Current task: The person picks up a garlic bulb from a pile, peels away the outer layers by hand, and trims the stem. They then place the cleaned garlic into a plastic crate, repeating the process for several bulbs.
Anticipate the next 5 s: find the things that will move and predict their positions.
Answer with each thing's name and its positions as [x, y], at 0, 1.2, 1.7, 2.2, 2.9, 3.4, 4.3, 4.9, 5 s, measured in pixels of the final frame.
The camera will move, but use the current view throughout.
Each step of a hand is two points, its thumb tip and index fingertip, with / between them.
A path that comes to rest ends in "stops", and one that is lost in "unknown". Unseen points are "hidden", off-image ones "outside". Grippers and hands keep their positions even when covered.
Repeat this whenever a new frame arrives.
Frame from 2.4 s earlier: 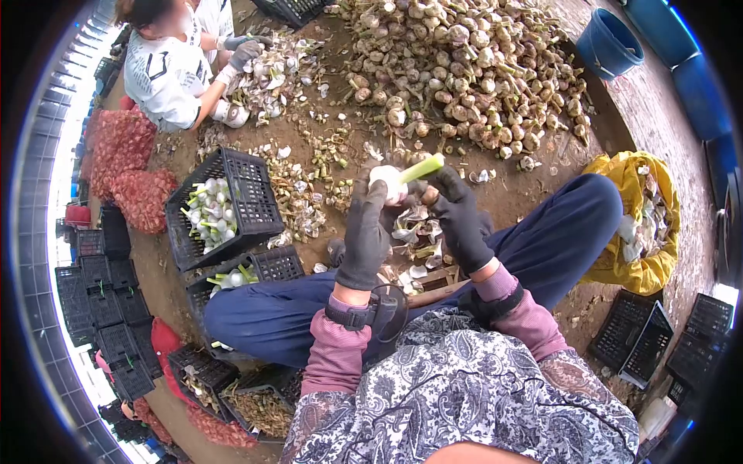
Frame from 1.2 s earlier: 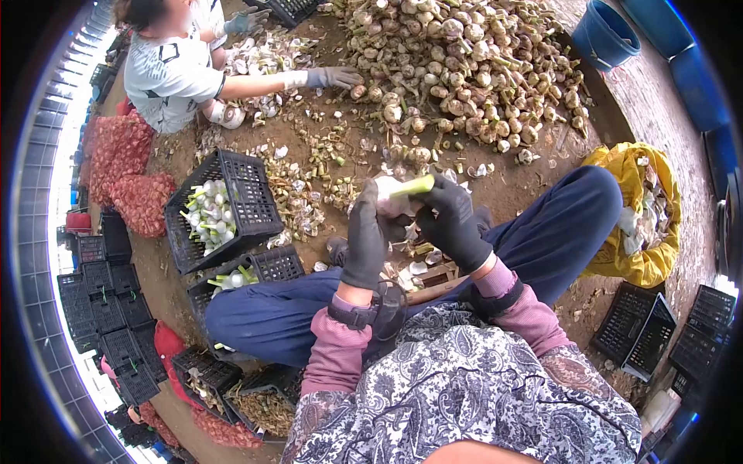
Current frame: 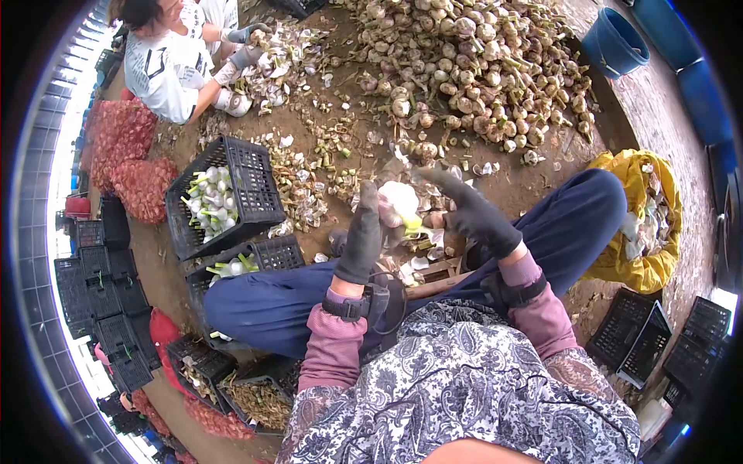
pinkish garlic bulb with green stem: [396, 202] [423, 194] [426, 187] [430, 185] [375, 189] [370, 193] [342, 206] [331, 200] [344, 198]
left hand: [366, 187]/[403, 197] [392, 186]/[397, 187] [406, 190]/[409, 191] [413, 198]/[407, 199] [353, 190]/[381, 183] [344, 192]/[368, 178] [316, 210]/[330, 183] [311, 206]/[328, 189] [319, 202]/[336, 182]
right hand: [428, 214]/[423, 176] [438, 213]/[427, 170] [432, 210]/[427, 169] [454, 196]/[428, 181] [402, 218]/[397, 184] [407, 190]/[403, 176] [370, 190]/[367, 163] [380, 215]/[373, 192] [373, 210]/[365, 181]

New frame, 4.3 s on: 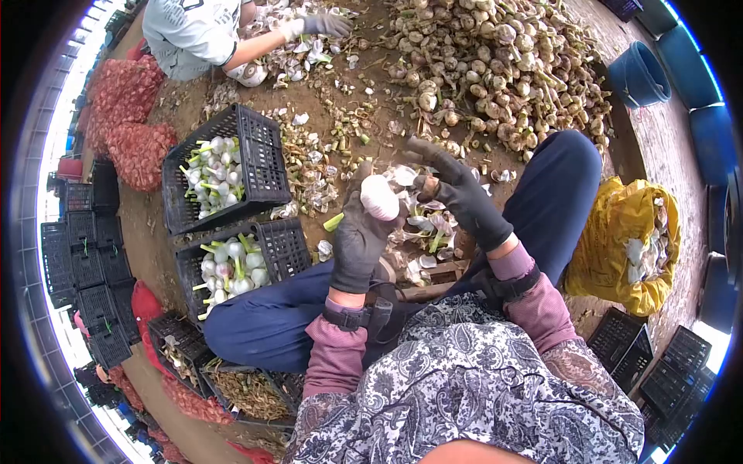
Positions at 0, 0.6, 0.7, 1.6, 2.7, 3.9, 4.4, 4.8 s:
pinkish garlic bulb with green stem: [378, 197] [365, 189] [383, 189] [381, 186] hidden hidden hidden hidden
small garlic bulb with long stem: hidden hidden hidden hidden hidden [442, 172] [437, 177] [431, 187]
left hand: [350, 198]/[366, 171] [342, 192]/[363, 176] [352, 189]/[372, 170] [356, 184]/[375, 170] [440, 146]/[435, 134] [451, 188]/[436, 155] [440, 185]/[431, 168] [411, 174]/[435, 175]
right hand: [417, 185]/[413, 155] [420, 213]/[415, 187] [417, 206]/[413, 175] [423, 205]/[417, 175] [441, 202]/[439, 187] [462, 168]/[449, 169] [456, 183]/[451, 180] [454, 185]/[449, 176]

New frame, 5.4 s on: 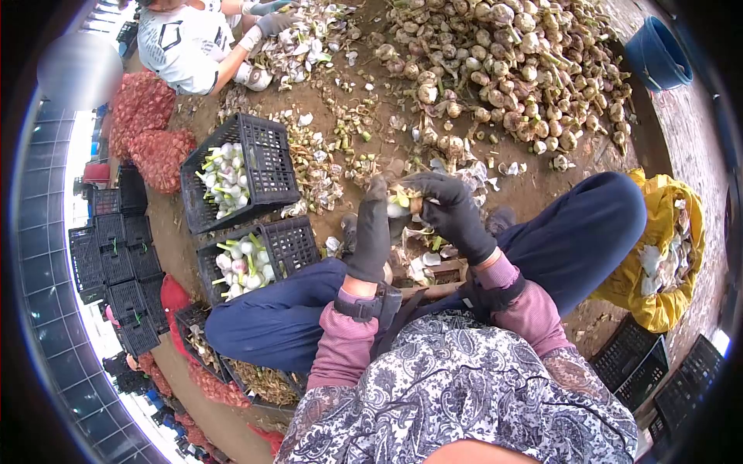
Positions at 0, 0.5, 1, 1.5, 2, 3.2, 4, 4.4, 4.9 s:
small garlic bulb with long stem: [397, 203] [398, 209] [408, 184] [407, 185] [416, 170] hidden hidden hidden hidden
garlic bulb with short stem: [428, 137] [428, 137] [428, 137] [428, 137] [428, 137] [429, 133] [414, 183] [395, 190] [397, 217]
left hand: [378, 183]/[394, 170] [373, 184]/[409, 163] [389, 182]/[392, 177] [392, 188]/[393, 184] [410, 200]/[393, 161] [431, 145]/[432, 124] [425, 198]/[406, 161] [404, 200]/[389, 173] [372, 185]/[411, 173]
right hand: [406, 212]/[399, 188] [425, 205]/[424, 180] [408, 200]/[405, 169] [415, 197]/[410, 166] [421, 183]/[416, 160] [439, 165]/[434, 155] [430, 175]/[419, 171] [426, 191]/[421, 181] [446, 178]/[443, 157]

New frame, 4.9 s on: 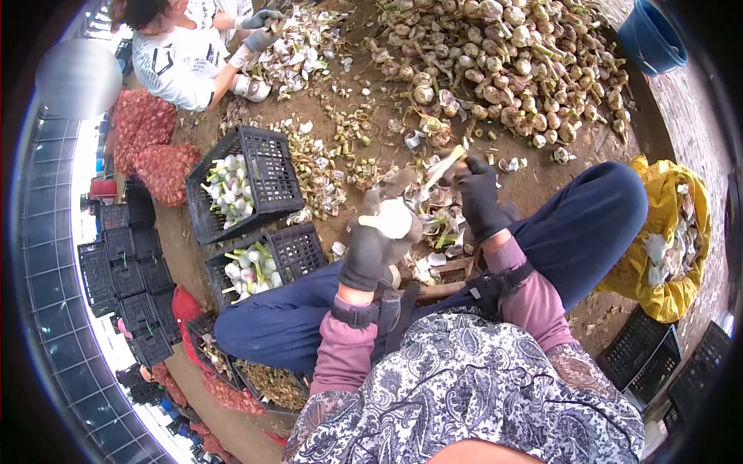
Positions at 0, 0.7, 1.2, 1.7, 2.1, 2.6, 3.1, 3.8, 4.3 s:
garlic bulb with short stem: [392, 219] [409, 188] [419, 166] [396, 185] [240, 165] hidden hidden hidden hidden
white garlic bulb with long green stem: [432, 125] [432, 125] [432, 125] [432, 125] [432, 125] [440, 122] [426, 162] [408, 193] [406, 192]
left hand: [366, 190]/[405, 175] [396, 192]/[391, 186] [410, 203]/[401, 181] [375, 183]/[392, 173] [261, 168]/[273, 155] [437, 129]/[433, 118] [428, 169]/[406, 138] [424, 210]/[385, 170] [391, 189]/[405, 177]
right hand: [443, 178]/[438, 157] [410, 208]/[407, 171] [423, 184]/[420, 156] [414, 182]/[409, 175] [414, 198]/[408, 192] [436, 183]/[438, 161] [437, 172]/[436, 162] [428, 180]/[416, 186] [435, 190]/[425, 175]

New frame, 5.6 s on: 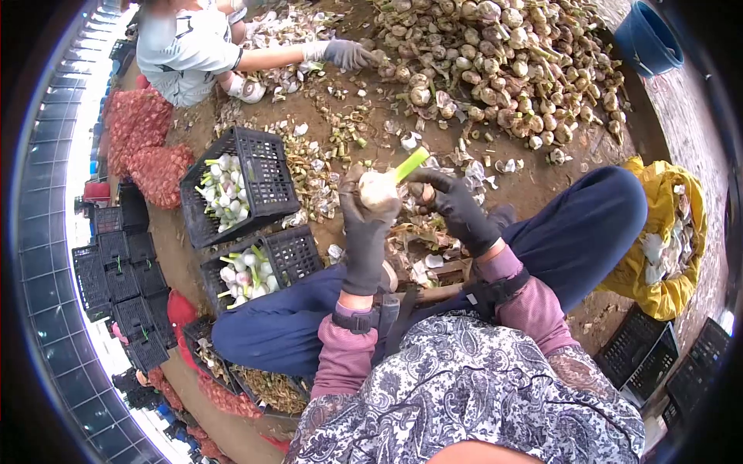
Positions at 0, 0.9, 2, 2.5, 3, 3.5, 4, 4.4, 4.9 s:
white garlic bulb with long green stem: [378, 190] [398, 200] [418, 185] [417, 187] [416, 185] [425, 176] [416, 184] [437, 161] [391, 195]
left hand: [393, 202]/[364, 171] [374, 189]/[399, 181] [406, 193]/[397, 181] [402, 194]/[395, 185] [403, 193]/[396, 185] [389, 183]/[392, 183] [392, 183]/[390, 178] [411, 206]/[407, 190] [368, 187]/[383, 170]
right hand: [417, 191]/[409, 180] [416, 208]/[411, 185] [418, 209]/[413, 168] [424, 208]/[418, 166] [423, 206]/[420, 163] [418, 200]/[423, 155] [416, 202]/[421, 157] [451, 177]/[433, 158] [439, 178]/[431, 164]

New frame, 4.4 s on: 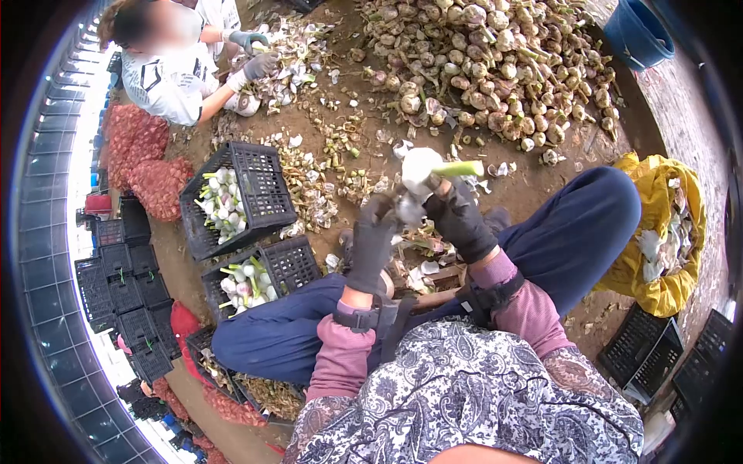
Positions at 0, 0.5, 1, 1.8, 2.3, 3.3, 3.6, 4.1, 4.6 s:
white garlic bulb with long green stem: [421, 169] [378, 204] [368, 208] [339, 224] hidden hidden hidden hidden hidden
large round garlic bulb: [410, 103] [410, 103] [410, 103] [410, 103] [410, 103] [407, 179] [396, 191] [378, 199] [391, 229]
left hand: [400, 214]/[396, 198] [356, 198]/[371, 181] [342, 204]/[359, 189] [314, 221]/[325, 208] [364, 154]/[356, 141] [413, 179]/[404, 153] [413, 207]/[388, 159] [362, 198]/[382, 182] [369, 210]/[403, 196]
right hand: [436, 185]/[419, 166] [427, 186]/[418, 172] [421, 181]/[420, 174] [406, 215]/[399, 194] [402, 207]/[394, 191] [436, 154]/[424, 159] [417, 175]/[405, 179] [408, 204]/[406, 186] [433, 182]/[431, 170]

